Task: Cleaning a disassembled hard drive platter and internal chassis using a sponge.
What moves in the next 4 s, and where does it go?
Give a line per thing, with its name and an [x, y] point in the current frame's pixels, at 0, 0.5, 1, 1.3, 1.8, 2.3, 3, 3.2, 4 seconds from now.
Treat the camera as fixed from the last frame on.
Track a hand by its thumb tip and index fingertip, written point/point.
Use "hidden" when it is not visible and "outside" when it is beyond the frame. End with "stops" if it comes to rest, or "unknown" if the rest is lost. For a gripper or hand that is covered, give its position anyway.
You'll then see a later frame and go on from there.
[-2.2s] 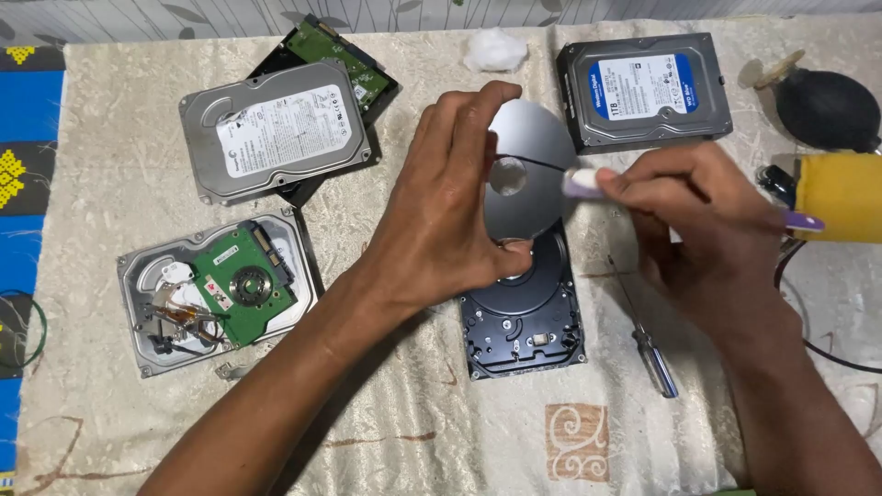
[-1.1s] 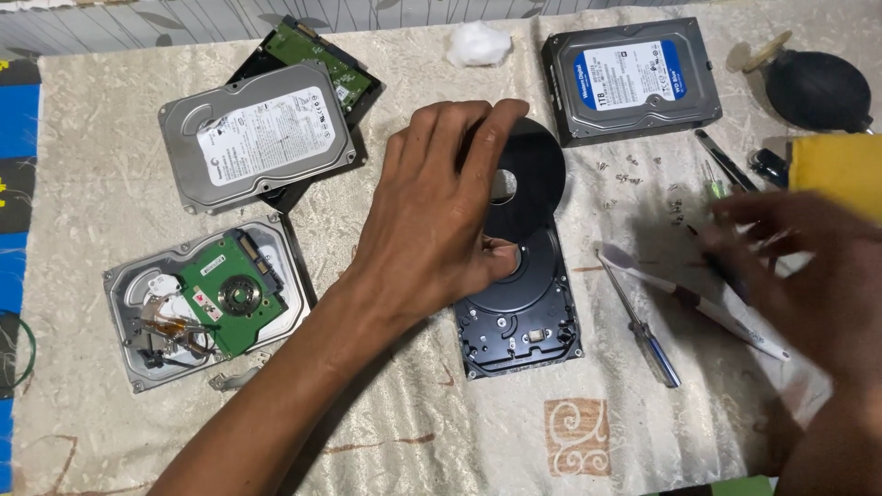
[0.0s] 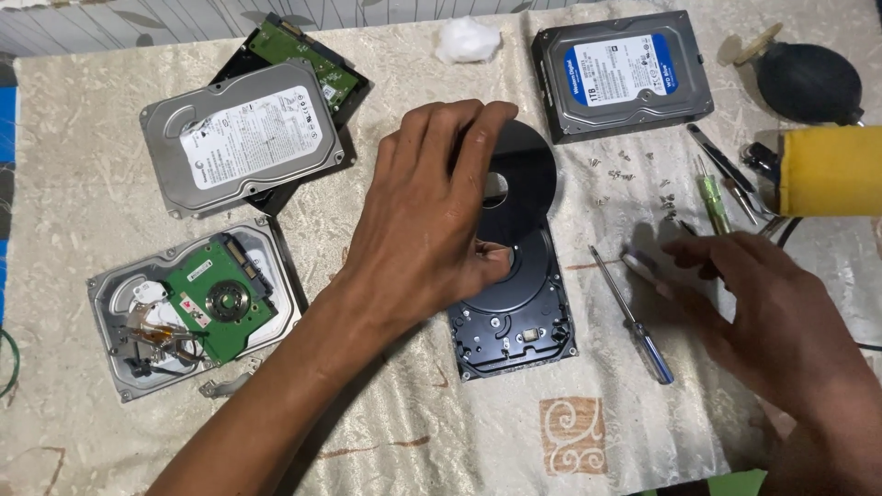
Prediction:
round mirrored hard drive platter: [499, 183] [499, 183] [500, 186] [496, 186] [492, 177] [513, 179] [534, 196] [548, 220] [543, 224]
yellow sponge: [832, 171] [832, 171] [835, 161] [787, 168] [568, 198] [583, 209] [611, 241] [635, 216] [625, 226]
purple and white toothbrush: [696, 306] [824, 384] stops
screwdriver with clear blue handle: [633, 321] [664, 315] [677, 326] stops
left hand: [505, 263]/[500, 108] [499, 259]/[501, 110] [496, 261]/[504, 110] [507, 265]/[501, 110] [507, 254]/[485, 103] [523, 239]/[505, 108] [559, 247]/[528, 121] [558, 272]/[550, 144] [551, 285]/[548, 153]
right hand: [673, 297]/[672, 252] [629, 312]/[634, 278] [775, 191]/[859, 152] [803, 196]/[801, 173] [600, 266]/[535, 192] [557, 227]/[562, 189] [581, 224]/[603, 209] [598, 193]/[623, 185] [580, 215]/[619, 187]

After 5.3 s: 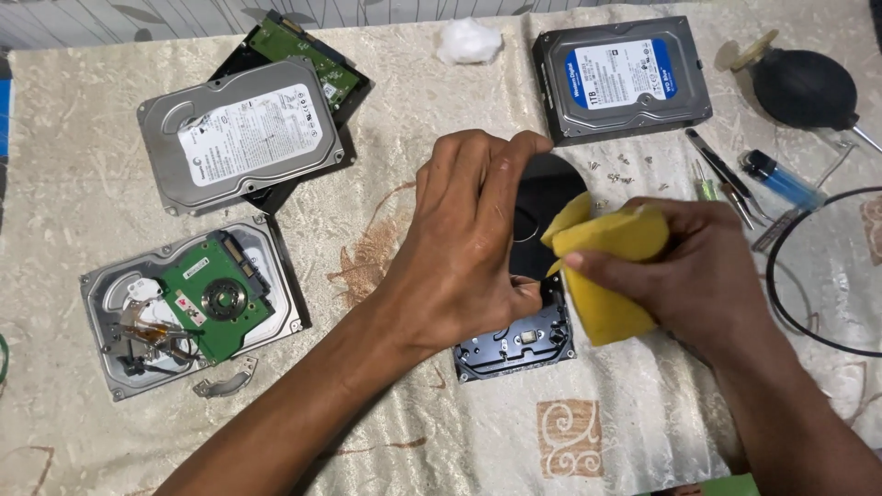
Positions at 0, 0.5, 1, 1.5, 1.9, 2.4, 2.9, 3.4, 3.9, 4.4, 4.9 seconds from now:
round mirrored hard drive platter: [535, 218] [543, 220] [565, 191] [541, 246] [554, 250] [543, 243] [542, 205] [536, 206] [523, 214] [523, 215] [536, 241]
yellow sponge: [606, 265] [703, 230] [641, 235] [614, 233] [624, 205] [622, 194] [556, 249] [547, 258] [579, 202] [538, 266] [615, 239]
left hand: [537, 280]/[538, 148] [544, 290]/[552, 155] [521, 259]/[538, 107] [534, 302]/[558, 164] [541, 318]/[569, 166] [530, 304]/[556, 160] [520, 259]/[533, 136] [534, 259]/[536, 142] [516, 276]/[525, 138] [552, 288]/[529, 164] [515, 278]/[569, 162]
right hand: [571, 262]/[595, 242] [666, 216]/[694, 198] [619, 211]/[634, 199] [586, 222]/[646, 184] [624, 214]/[623, 171] [592, 242]/[589, 186] [562, 296]/[563, 251] [545, 281]/[540, 303] [575, 246]/[593, 200] [537, 281]/[521, 275] [595, 230]/[582, 209]

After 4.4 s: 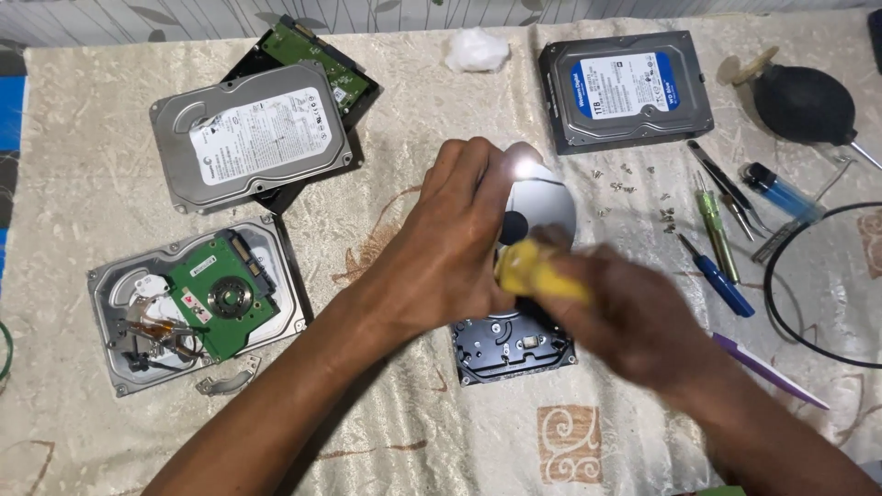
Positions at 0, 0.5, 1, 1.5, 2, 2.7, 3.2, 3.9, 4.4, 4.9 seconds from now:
round mirrored hard drive platter: [528, 220] [540, 246] [549, 212] [547, 224] [523, 209] [526, 195] [535, 212] [536, 197] [539, 202] [537, 206]
yellow sponge: [540, 271] [618, 245] [606, 245] [601, 256] [591, 248] [563, 235] [604, 245] [565, 244] [548, 263] [580, 232]
left hand: [555, 293]/[535, 170] [518, 283]/[574, 169] [483, 272]/[575, 126] [507, 300]/[559, 143] [500, 271]/[526, 124] [511, 262]/[519, 128] [519, 287]/[527, 139] [518, 279]/[532, 138] [555, 256]/[527, 136] [512, 278]/[523, 133]
right hand: [540, 285]/[523, 280] [598, 236]/[586, 215] [596, 224]/[592, 221] [572, 253]/[579, 225] [581, 284]/[644, 218] [557, 264]/[544, 240] [624, 288]/[651, 232] [575, 255]/[583, 243] [572, 273]/[567, 253] [578, 240]/[601, 221]

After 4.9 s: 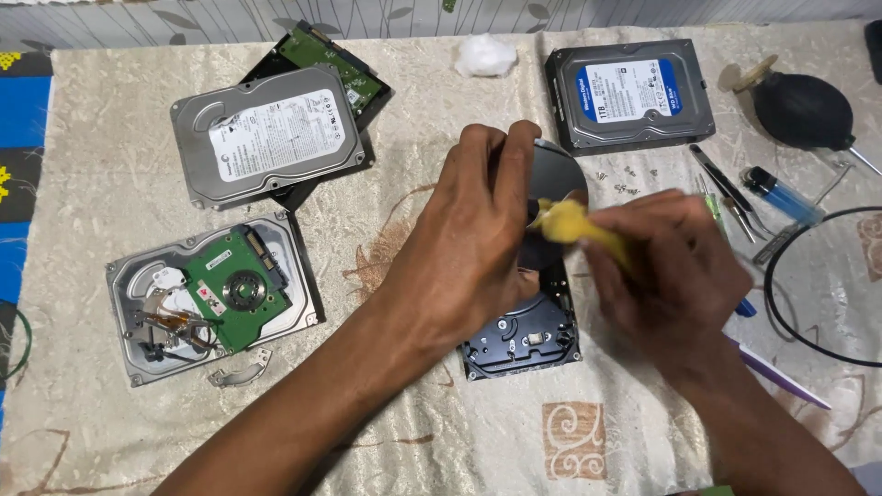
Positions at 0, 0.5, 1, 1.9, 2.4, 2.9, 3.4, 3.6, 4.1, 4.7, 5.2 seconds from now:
round mirrored hard drive platter: [542, 204] [541, 219] [550, 261] [542, 212] [560, 245] [562, 262] [558, 259] [542, 220] [550, 238] [554, 250] [552, 209]
yellow sponge: [584, 229] [589, 217] [624, 216] [613, 235] [634, 212] [616, 221] [624, 217] [588, 236] [620, 206] [673, 187] [649, 214]
left hand: [517, 275]/[529, 132] [514, 288]/[537, 146] [506, 318]/[578, 194] [573, 277]/[528, 122] [549, 305]/[568, 164] [534, 321]/[576, 187] [514, 298]/[574, 184] [523, 279]/[547, 158] [536, 309]/[558, 160] [527, 313]/[572, 159] [494, 269]/[559, 116]
right hand: [582, 236]/[604, 218] [592, 233]/[612, 205] [600, 223]/[616, 176] [589, 227]/[586, 211] [610, 218]/[635, 197] [599, 228]/[610, 201] [602, 215]/[627, 193] [582, 241]/[601, 222] [608, 203]/[637, 188] [658, 175]/[665, 150] [611, 207]/[612, 217]

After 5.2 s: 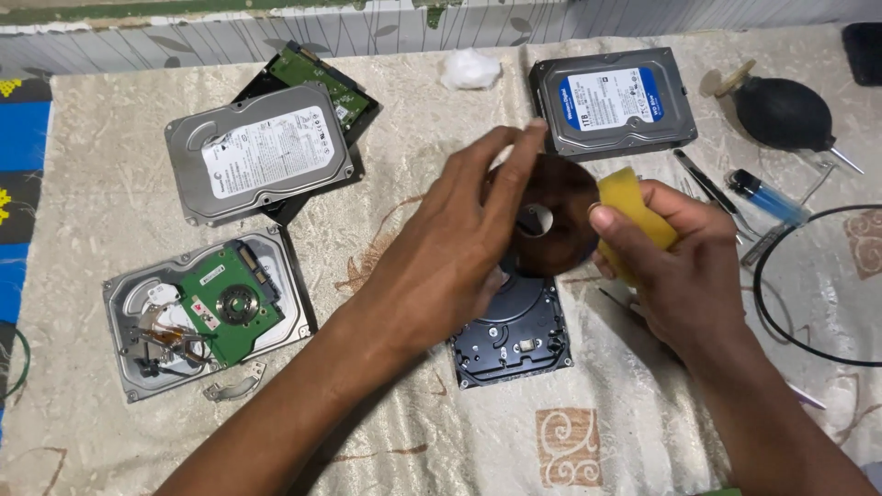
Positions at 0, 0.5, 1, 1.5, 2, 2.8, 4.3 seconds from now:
round mirrored hard drive platter: [537, 218] [526, 221] [504, 209] [500, 209] [516, 213] [546, 271] [526, 209]
yellow sponge: [633, 220] [612, 235] [552, 226] [529, 261] [535, 245] [622, 246] [624, 221]
left hand: [484, 277]/[539, 128] [531, 290]/[527, 139] [518, 291]/[486, 141] [507, 275]/[483, 138] [481, 275]/[516, 146] [499, 314]/[587, 182] [523, 278]/[491, 143]
right hand: [595, 215]/[597, 224] [575, 226]/[576, 243] [570, 245]/[559, 245] [529, 297]/[548, 315] [546, 259]/[544, 251] [589, 253]/[603, 231] [587, 231]/[611, 202]

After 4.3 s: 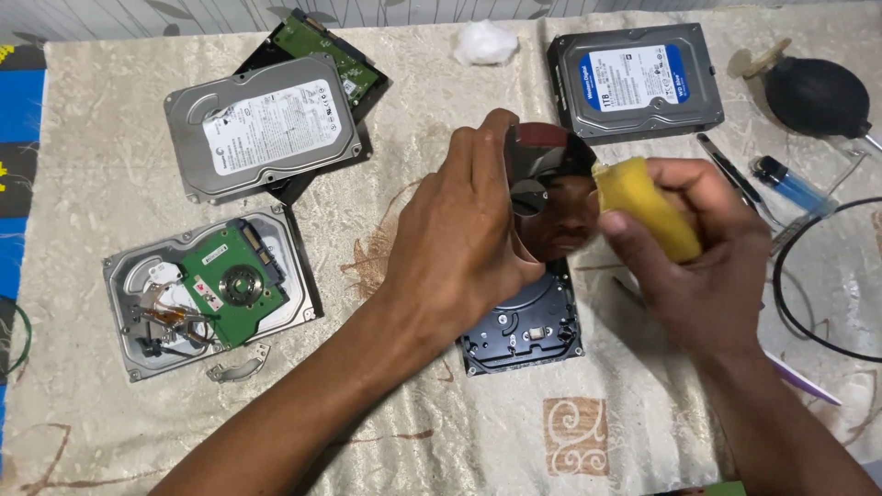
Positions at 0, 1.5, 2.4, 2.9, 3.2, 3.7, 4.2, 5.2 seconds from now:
round mirrored hard drive platter: [540, 193] [533, 226] [519, 249] [497, 231] [482, 241] [469, 240] [464, 230] [457, 227]
yellow sponge: [645, 207] [649, 197] [537, 246] [592, 244] [549, 233] [457, 274] [528, 235] [486, 270]
left hand: [535, 265]/[506, 121] [595, 309]/[528, 129] [478, 260]/[546, 274] [427, 214]/[507, 194] [414, 171]/[521, 211] [418, 181]/[441, 271] [427, 170]/[469, 190] [393, 167]/[497, 174]
right hand: [605, 216]/[632, 186] [632, 191]/[635, 164] [501, 266]/[502, 234] [586, 251]/[590, 244] [537, 248]/[569, 199] [452, 306]/[426, 283] [530, 254]/[556, 202] [521, 303]/[483, 288]

